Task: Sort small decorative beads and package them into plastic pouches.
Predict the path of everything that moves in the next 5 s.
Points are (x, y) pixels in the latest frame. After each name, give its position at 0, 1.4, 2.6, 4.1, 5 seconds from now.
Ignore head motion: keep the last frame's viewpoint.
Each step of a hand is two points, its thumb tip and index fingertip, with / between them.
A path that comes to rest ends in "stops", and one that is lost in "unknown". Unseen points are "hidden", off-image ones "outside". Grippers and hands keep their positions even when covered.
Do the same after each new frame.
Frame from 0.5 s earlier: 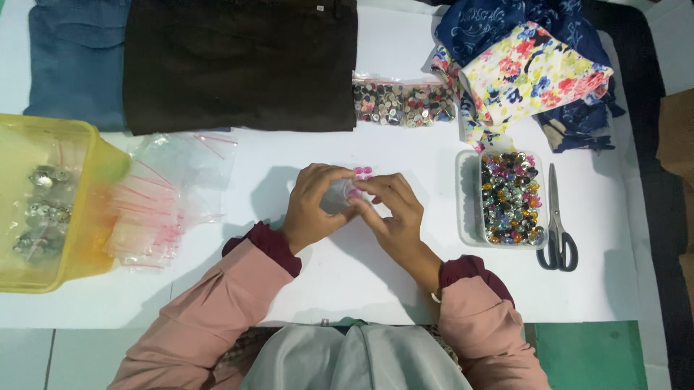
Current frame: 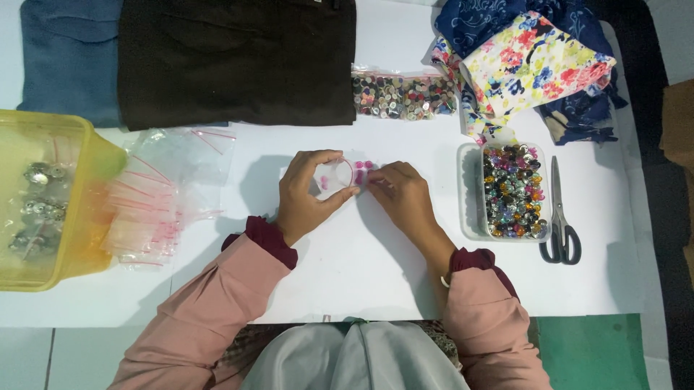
small clear plastic pouch: (333, 179) (345, 188) (343, 189) (342, 190) (337, 188)
left hand: (356, 186)/(340, 156) (366, 198)/(354, 162) (362, 199)/(355, 163) (366, 202)/(358, 164) (361, 198)/(351, 156)

